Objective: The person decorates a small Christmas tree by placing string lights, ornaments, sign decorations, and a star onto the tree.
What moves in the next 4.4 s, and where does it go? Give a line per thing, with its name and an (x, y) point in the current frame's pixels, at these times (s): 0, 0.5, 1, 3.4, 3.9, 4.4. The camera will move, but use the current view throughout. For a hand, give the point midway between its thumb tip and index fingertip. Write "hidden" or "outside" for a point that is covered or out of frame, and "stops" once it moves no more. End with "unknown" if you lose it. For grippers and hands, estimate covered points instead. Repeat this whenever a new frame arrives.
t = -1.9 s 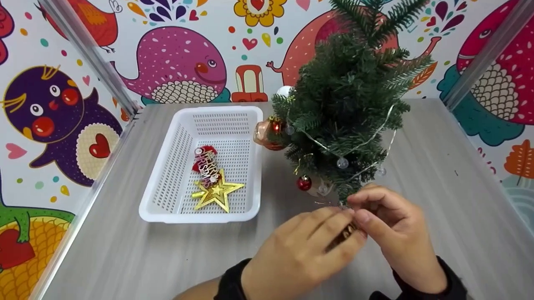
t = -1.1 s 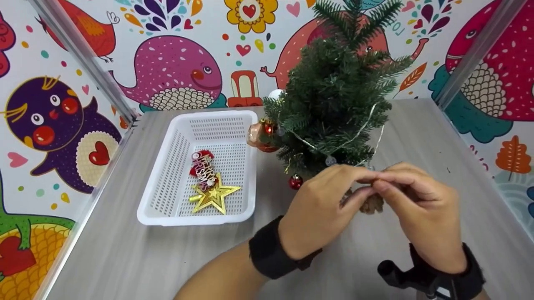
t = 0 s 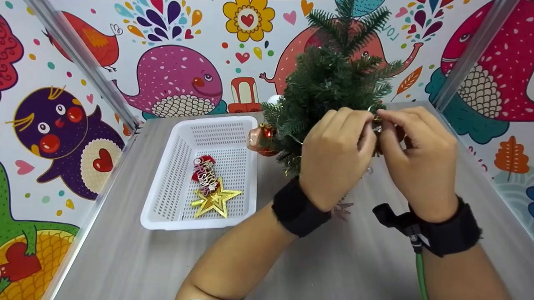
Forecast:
small green Christmas tree: (329, 93) (329, 93) (329, 93) (334, 105) stops
golden pine cone ornament: (378, 148) (376, 150) (276, 125) stops
left hand: (367, 124) (367, 127) (349, 144) unknown
right hand: (384, 119) (379, 125) (396, 132) (331, 180) unknown

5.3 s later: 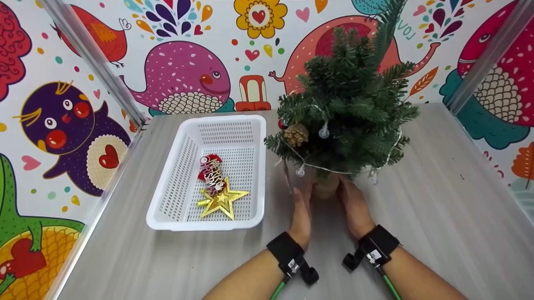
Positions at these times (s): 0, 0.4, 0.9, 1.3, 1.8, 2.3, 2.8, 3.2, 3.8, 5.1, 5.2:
Merry Christmas sign ornament: (212, 176) (212, 176) (212, 176) (212, 176) (212, 176) (212, 176) (219, 183) (222, 181) (227, 172) (341, 216) (351, 215)
left hand: (301, 187) (300, 187) (301, 183) (309, 191) (299, 182) (225, 140) (216, 176) (215, 180) (222, 178) (330, 213) (338, 212)
right hand: (340, 178) (342, 182) (342, 183) (341, 183) (344, 188) (340, 191) (339, 191) (339, 190) (339, 191) (328, 211) (333, 208)

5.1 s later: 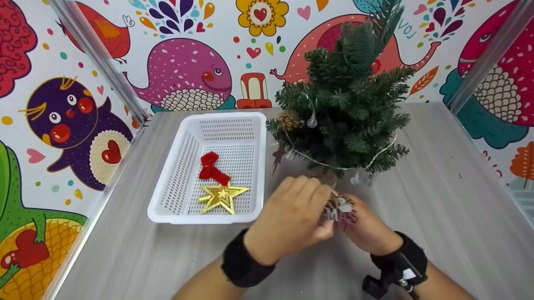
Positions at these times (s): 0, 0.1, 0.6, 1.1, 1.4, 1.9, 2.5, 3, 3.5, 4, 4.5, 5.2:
Merry Christmas sign ornament: (338, 209) (348, 209) (344, 215) (365, 249) (368, 247) (356, 239) (341, 229) (353, 201) (356, 170) (358, 166) (355, 171) (352, 172)
left hand: (327, 207) (335, 206) (336, 212) (354, 242) (358, 243) (356, 228) (356, 190) (354, 178) (353, 153) (353, 144) (350, 152) (345, 157)
right hand: (326, 205) (330, 203) (330, 216) (358, 206) (358, 202) (356, 198) (363, 185) (370, 175) (371, 152) (370, 142) (364, 148) (366, 155)

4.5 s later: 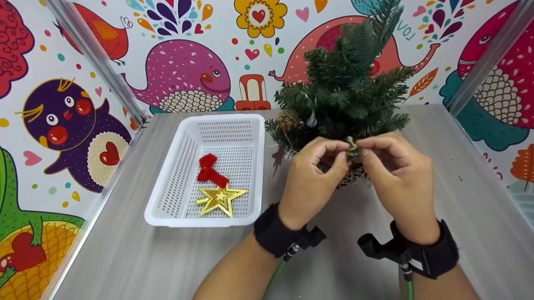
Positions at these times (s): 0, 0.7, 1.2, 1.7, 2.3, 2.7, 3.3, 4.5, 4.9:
Merry Christmas sign ornament: (354, 175) (351, 175) (341, 183) stops
red velvet bow: (209, 171) (209, 171) (209, 171) (209, 171) (209, 171) (211, 173) (213, 166) (327, 216) (330, 217)
left hand: (348, 156) (343, 161) (305, 194) (308, 224) (220, 132) (208, 150) (207, 169) (306, 212) (324, 220)
right hand: (362, 152) (364, 159) (342, 217) (307, 239) (312, 225) (311, 224) (311, 226) (346, 225) (348, 216)

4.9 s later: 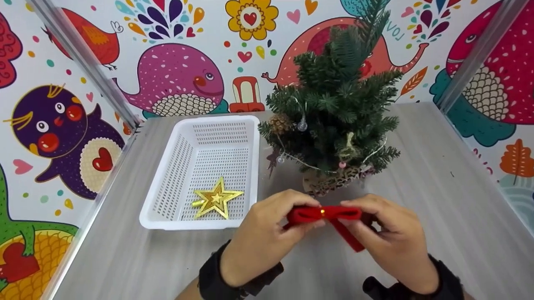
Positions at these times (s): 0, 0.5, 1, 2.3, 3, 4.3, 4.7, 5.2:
red velvet bow: (325, 217) (346, 154) (348, 138) stops
gold star tree topper: (216, 198) (216, 198) (216, 198) (216, 198) (216, 198) (219, 202) (218, 195) (223, 169)
left hand: (320, 220) (333, 151) (332, 133) (316, 135) (318, 221) (225, 199) (223, 196) (226, 172)
right hand: (343, 215) (364, 159) (365, 142) (374, 143) (377, 198) (331, 222) (333, 221) (329, 224)

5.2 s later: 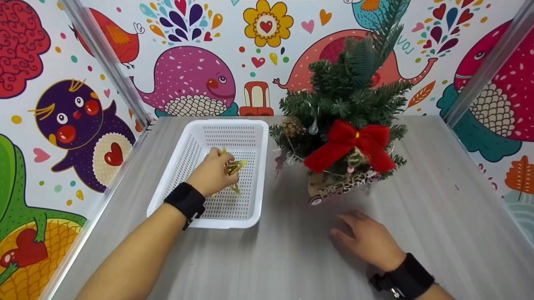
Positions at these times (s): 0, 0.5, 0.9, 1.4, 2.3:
gold star tree topper: (231, 169) (257, 171) (317, 205) (339, 183) hidden
left hand: (234, 172) (263, 170) (317, 201) (311, 183) unknown
right hand: (333, 229) (297, 239) (315, 221) (351, 197) unknown

